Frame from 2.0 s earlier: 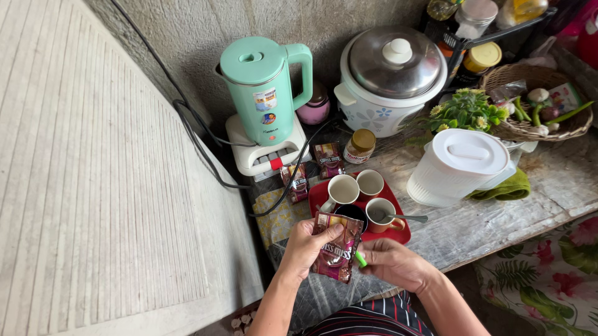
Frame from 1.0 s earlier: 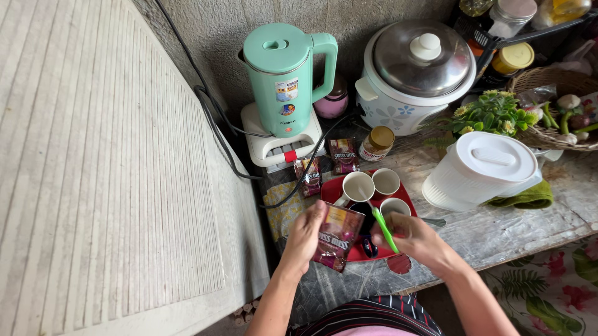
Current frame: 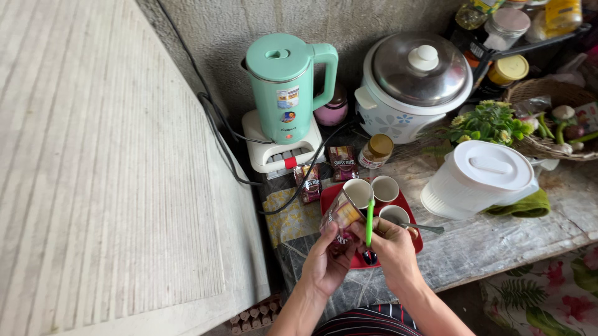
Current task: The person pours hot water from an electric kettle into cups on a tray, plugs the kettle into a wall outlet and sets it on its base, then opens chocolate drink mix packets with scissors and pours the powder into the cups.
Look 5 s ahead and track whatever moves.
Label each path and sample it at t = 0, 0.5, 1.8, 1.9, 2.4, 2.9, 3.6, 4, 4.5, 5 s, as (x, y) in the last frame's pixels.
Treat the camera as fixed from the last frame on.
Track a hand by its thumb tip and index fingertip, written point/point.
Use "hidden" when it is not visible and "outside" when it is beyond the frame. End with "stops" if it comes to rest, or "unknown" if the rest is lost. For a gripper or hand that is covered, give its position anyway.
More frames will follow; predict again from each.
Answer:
maroon Swiss Miss packet: (341, 222) (317, 207) (324, 212) (329, 217) (332, 221) (332, 226) (292, 223) (296, 226) (295, 230) (290, 230)
green-handled scissors: (370, 213) (366, 243) (359, 245) (362, 247) (361, 243) (357, 240) (309, 217) (310, 221) (310, 216) (313, 244)
left hand: (328, 222)/(340, 217) (311, 210)/(313, 204) (324, 214)/(321, 204) (328, 217)/(327, 206) (335, 221)/(332, 208) (336, 226)/(333, 215) (298, 221)/(294, 214) (298, 225)/(297, 220) (300, 229)/(298, 224) (277, 229)/(286, 220)
right hand: (357, 225)/(358, 228) (360, 267)/(374, 267) (352, 268)/(367, 275) (352, 266)/(367, 273) (352, 261)/(370, 271) (347, 254)/(365, 268) (301, 224)/(318, 242) (303, 228)/(319, 242) (308, 227)/(317, 240) (313, 264)/(319, 263)

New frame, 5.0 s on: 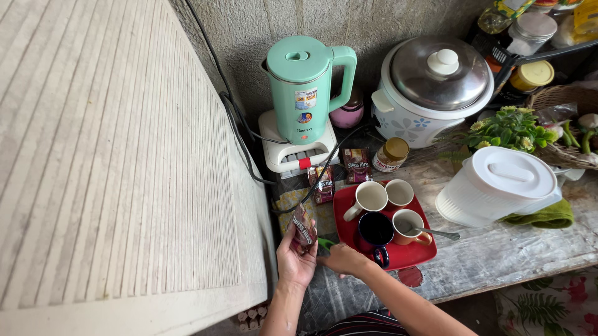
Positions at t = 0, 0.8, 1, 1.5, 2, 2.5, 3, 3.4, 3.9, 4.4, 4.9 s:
maroon Swiss Miss packet: (303, 229) (329, 228) (353, 225) (363, 240) (374, 227) (403, 215) (396, 225) (392, 228) (395, 223) (386, 221) (379, 226)
green-handled scissors: (324, 245) (325, 264) (326, 270) stops
left hand: (291, 227)/(299, 219) (318, 230)/(326, 220) (337, 234)/(325, 201) (363, 233)/(354, 231) (368, 219)/(360, 221) (384, 221)/(376, 203) (349, 223)/(348, 218) (346, 225)/(347, 221) (344, 225)/(347, 222) (349, 228)/(351, 223) (345, 230)/(349, 223)
right hand: (323, 265)/(330, 264) (343, 226)/(342, 221) (363, 225)/(367, 224) (370, 231)/(378, 228) (388, 229)/(381, 205) (415, 225)/(408, 214) (407, 229)/(408, 223) (405, 229)/(405, 215) (404, 225)/(407, 208) (392, 223)/(393, 210) (391, 225)/(385, 212)

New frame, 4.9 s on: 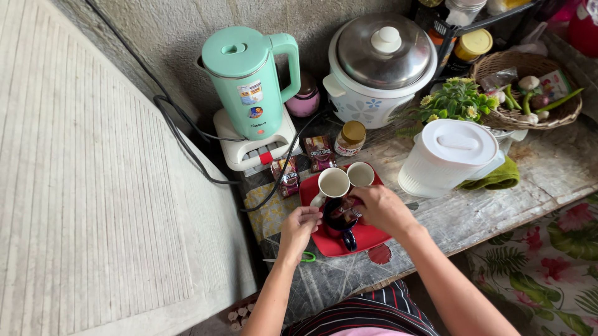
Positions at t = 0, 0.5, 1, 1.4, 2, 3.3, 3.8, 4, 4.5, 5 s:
left hand: (314, 218)/(318, 210) (315, 217)/(318, 210) (310, 217)/(314, 211) (318, 219)/(316, 208) (326, 220)/(321, 208) (330, 211)/(327, 206) (334, 206)/(331, 198) (335, 210)/(333, 196) (338, 212)/(327, 206) (336, 212)/(334, 207)
right hand: (355, 207)/(348, 195) (354, 205)/(346, 196) (352, 206)/(345, 195) (350, 200)/(345, 191) (350, 203)/(341, 197) (348, 211)/(343, 193) (349, 206)/(348, 189) (352, 207)/(352, 200) (349, 209)/(352, 201) (344, 214)/(341, 191)

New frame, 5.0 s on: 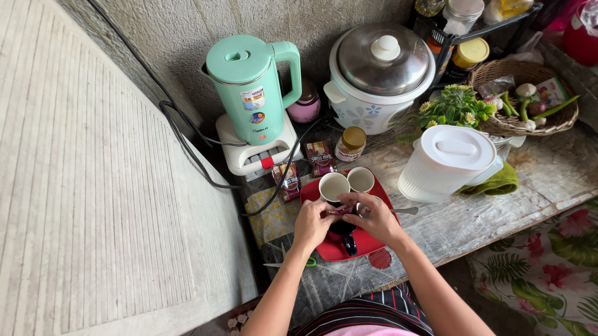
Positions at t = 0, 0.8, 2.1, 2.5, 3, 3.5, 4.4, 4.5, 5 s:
maroon Swiss Miss packet: (341, 211) (342, 214) (341, 212) (342, 213) (341, 217) (340, 217) (362, 201) (369, 200) (380, 178)
left hand: (336, 217)/(334, 212) (339, 210)/(334, 206) (336, 215)/(329, 212) (335, 216)/(336, 210) (337, 217)/(334, 211) (339, 219)/(330, 217) (327, 210)/(322, 204) (339, 217)/(334, 213) (378, 187)/(377, 186)
right hand: (344, 219)/(341, 197) (349, 210)/(348, 199) (351, 213)/(346, 198) (348, 216)/(342, 201) (343, 212)/(344, 205) (342, 213)/(344, 207) (381, 201)/(379, 201) (389, 201)/(383, 202) (493, 168)/(500, 151)

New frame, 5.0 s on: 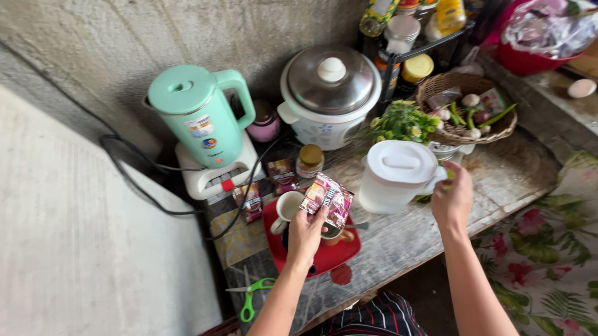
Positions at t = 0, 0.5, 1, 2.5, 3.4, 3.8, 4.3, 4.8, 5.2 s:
maroon Swiss Miss packet: (328, 199) (352, 193) (365, 186) (359, 184) stops
green-handled scissors: (250, 292) (250, 292) (250, 292) (250, 292) (250, 292) (250, 292) (251, 283) (266, 218) (277, 213)
white plastic pitcher: (398, 176) (416, 176) (448, 171) stops
left hand: (327, 207)/(328, 206) (354, 200)/(346, 189) (363, 189)/(349, 181) (265, 262)/(263, 256) (256, 273)/(233, 260) (263, 271)/(261, 273) (257, 257)/(252, 258) (232, 192)/(231, 194) (233, 187)/(229, 189)
right hand: (436, 181)/(441, 164) (457, 183)/(461, 168) (495, 186)/(503, 165) (354, 223)/(349, 212) (273, 280)/(270, 273) (277, 288)/(273, 286) (264, 276)/(261, 256) (270, 233)/(281, 214) (272, 231)/(284, 213)

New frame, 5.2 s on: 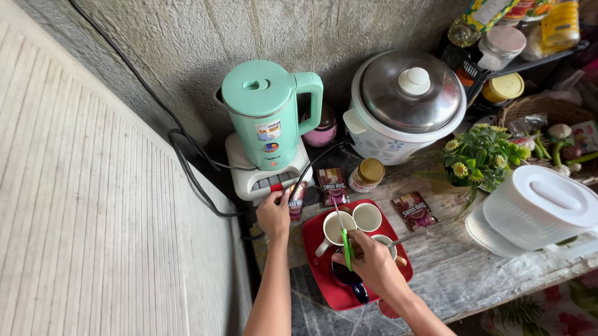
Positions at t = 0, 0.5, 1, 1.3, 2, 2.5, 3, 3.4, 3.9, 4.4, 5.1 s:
maroon Swiss Miss packet: (295, 200) (334, 222) (438, 260) (431, 243) (455, 264) (440, 261) (444, 248) (426, 251) (406, 230) (439, 245) (402, 222)
green-handled scissors: (345, 239) (389, 207) (441, 223) (431, 240) (447, 229) (442, 235) (450, 238) (438, 230) (433, 245) (402, 262) (413, 253)
left hand: (285, 193)/(280, 195) (318, 204)/(318, 204) (445, 253)/(439, 244) (442, 236)/(433, 229) (463, 255)/(445, 249) (446, 249)/(446, 248) (414, 249)/(422, 241) (429, 257)/(423, 242) (406, 236)/(398, 224) (438, 245)/(437, 229) (408, 227)/(400, 215)
right hand: (335, 257)/(348, 238) (381, 227)/(383, 212) (460, 242)/(464, 232) (450, 262)/(461, 257) (465, 253)/(458, 239) (460, 254)/(459, 246) (470, 242)/(468, 236) (458, 241)/(451, 233) (441, 265)/(464, 241) (424, 280)/(441, 269) (438, 290)/(449, 277)

